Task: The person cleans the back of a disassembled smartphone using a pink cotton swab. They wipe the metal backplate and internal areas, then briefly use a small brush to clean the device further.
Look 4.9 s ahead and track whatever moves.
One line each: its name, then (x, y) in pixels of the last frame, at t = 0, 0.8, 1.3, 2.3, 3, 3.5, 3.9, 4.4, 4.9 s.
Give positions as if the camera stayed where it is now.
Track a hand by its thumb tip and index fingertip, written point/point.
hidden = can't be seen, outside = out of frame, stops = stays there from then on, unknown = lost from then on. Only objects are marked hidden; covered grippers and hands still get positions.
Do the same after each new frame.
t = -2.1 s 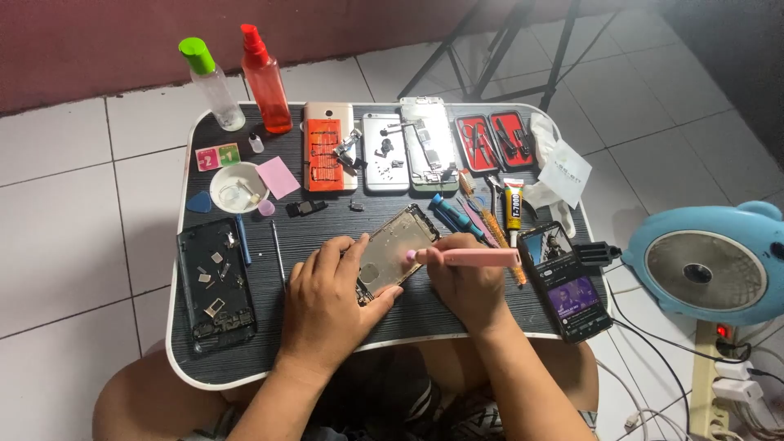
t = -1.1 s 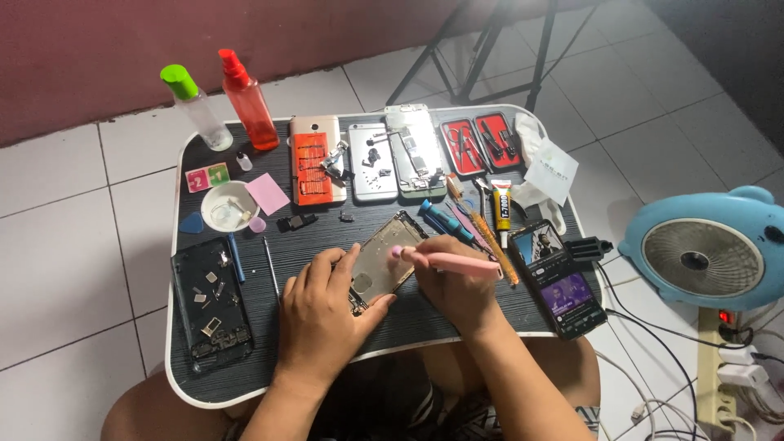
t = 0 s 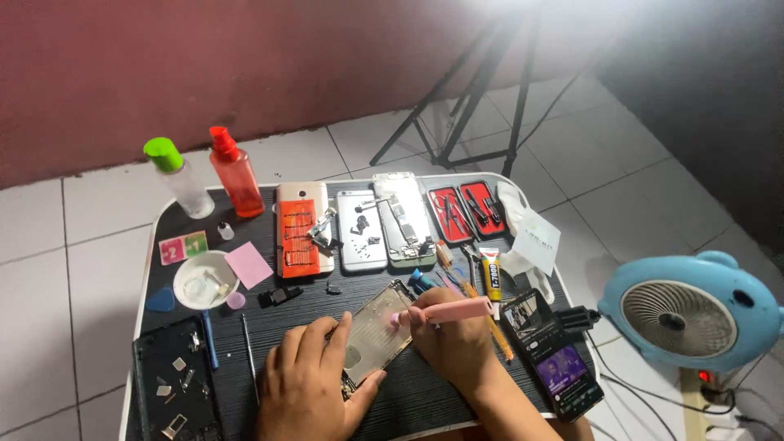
right hand: (413, 315)/(420, 312) (408, 320)/(412, 307) (408, 322)/(413, 307) (405, 331)/(407, 314) (411, 328)/(411, 311) (415, 327)/(414, 311) (405, 328)/(409, 309) (407, 331)/(408, 314) (412, 325)/(412, 309)

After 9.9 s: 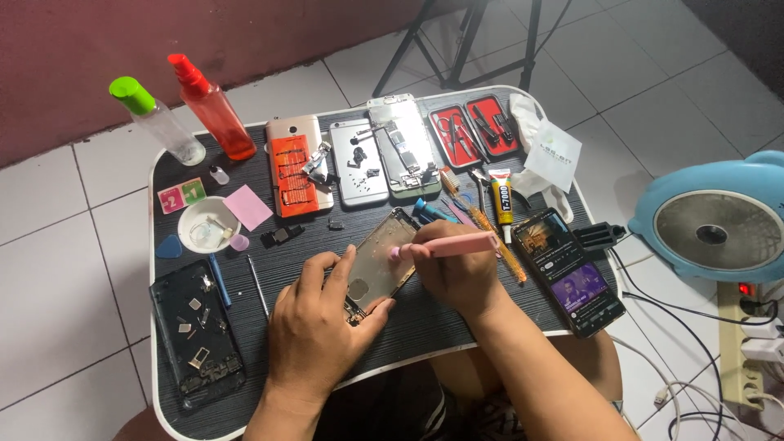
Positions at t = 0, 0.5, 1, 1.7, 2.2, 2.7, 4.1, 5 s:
gold metal phone back housing: (379, 262) (378, 262) (378, 263) (378, 264) (376, 260) (383, 273) (332, 245) (376, 229)
pink pen-shaped cleaning tool: (446, 246) (445, 248) (455, 247) (464, 261) (491, 257) (466, 267) (461, 235) (466, 240)
left hand: (387, 305)/(350, 249) (387, 303)/(349, 250) (385, 303)/(350, 252) (384, 299)/(346, 253) (384, 297)/(328, 266) (400, 326)/(333, 269) (268, 225)/(339, 194) (336, 183)/(408, 192)
right hand: (414, 250)/(418, 244) (413, 251)/(421, 241) (424, 252)/(426, 241) (436, 271)/(435, 250) (462, 255)/(456, 231) (437, 253)/(441, 237) (445, 230)/(411, 232) (444, 230)/(420, 238)

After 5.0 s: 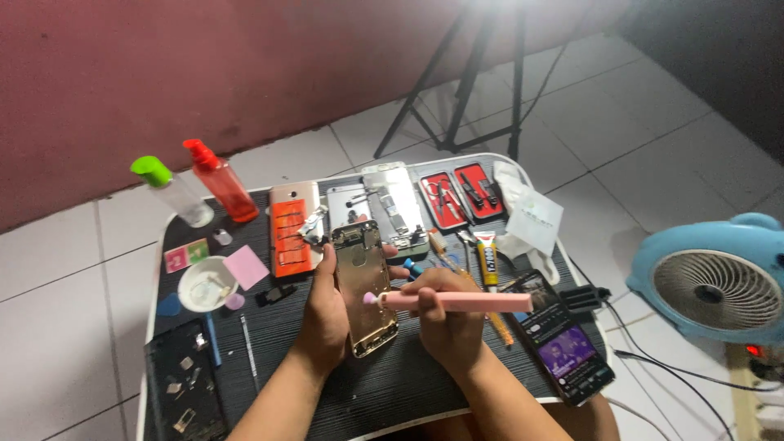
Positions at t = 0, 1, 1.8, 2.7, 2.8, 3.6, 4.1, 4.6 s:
gold metal phone back housing: (365, 288) (372, 274) stops
pink pen-shaped cleaning tool: (448, 301) (439, 289) (442, 287) (423, 312) (426, 315) stops
left hand: (328, 245)/(396, 252) (337, 235)/(399, 244) (334, 235)/(398, 242) (329, 233)/(393, 222) (326, 235)/(391, 226) (338, 238)/(397, 228) (342, 239)/(401, 231) (345, 241)/(401, 229)
right hand: (426, 292)/(406, 297) (414, 280)/(401, 280) (415, 277)/(402, 277) (381, 292)/(378, 285) (386, 291)/(381, 285) (396, 308)/(392, 290) (402, 288)/(397, 289) (400, 298)/(396, 279)

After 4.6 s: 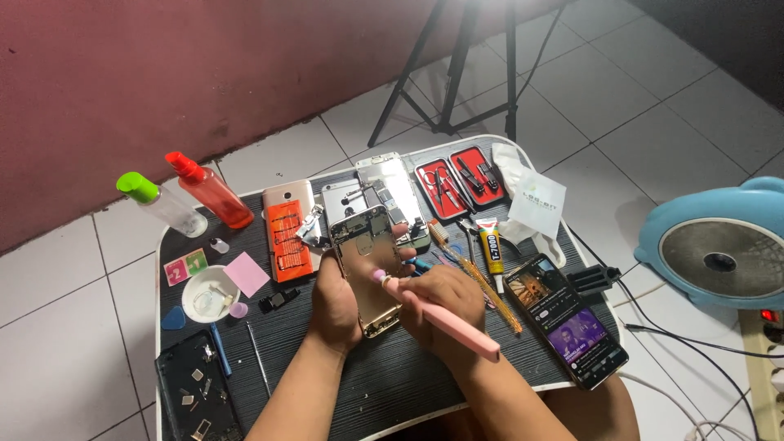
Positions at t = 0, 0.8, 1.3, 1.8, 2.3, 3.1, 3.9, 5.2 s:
pink pen-shaped cleaning tool: (437, 315) (438, 316) (439, 318) (443, 319) (446, 310) (450, 307) (456, 303) (461, 297)
left hand: (345, 244)/(401, 226) (344, 241)/(400, 224) (343, 240)/(402, 226) (340, 241)/(398, 226) (338, 240)/(407, 232) (340, 241)/(406, 233) (314, 234)/(404, 230) (315, 235)/(402, 230)
right hand: (404, 298)/(399, 279) (404, 295)/(398, 291) (406, 296)/(400, 291) (411, 311)/(405, 291) (414, 288)/(410, 289) (420, 284)/(416, 287) (429, 275)/(424, 285) (437, 285)/(416, 270)

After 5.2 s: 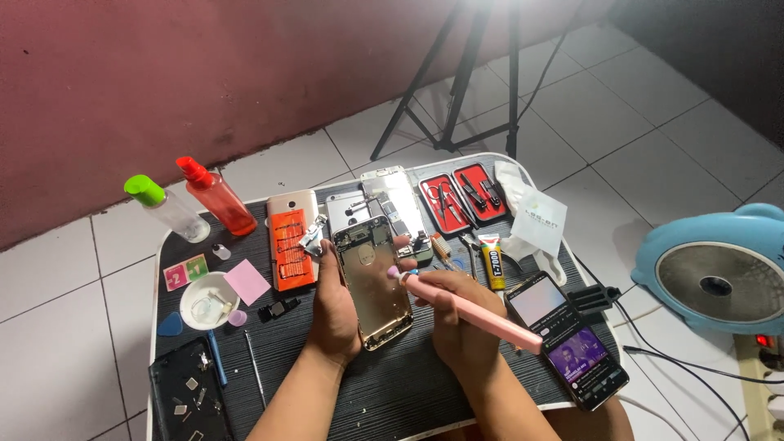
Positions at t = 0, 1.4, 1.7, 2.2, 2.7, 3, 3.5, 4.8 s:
pink pen-shaped cleaning tool: (464, 309) (458, 311) (458, 302) (468, 286) (469, 299) (457, 302) (456, 308) (453, 302)
left hand: (320, 242)/(406, 241) (327, 250)/(410, 250) (327, 248)/(411, 248) (331, 250)/(409, 247) (352, 245)/(410, 242) (328, 252)/(406, 243) stops
right hand: (442, 295)/(420, 280) (400, 293)/(407, 270) (401, 280)/(406, 274) (413, 264)/(409, 270) (411, 277)/(416, 273) (406, 277)/(414, 275) (410, 293)/(415, 277) (398, 278)/(406, 275)

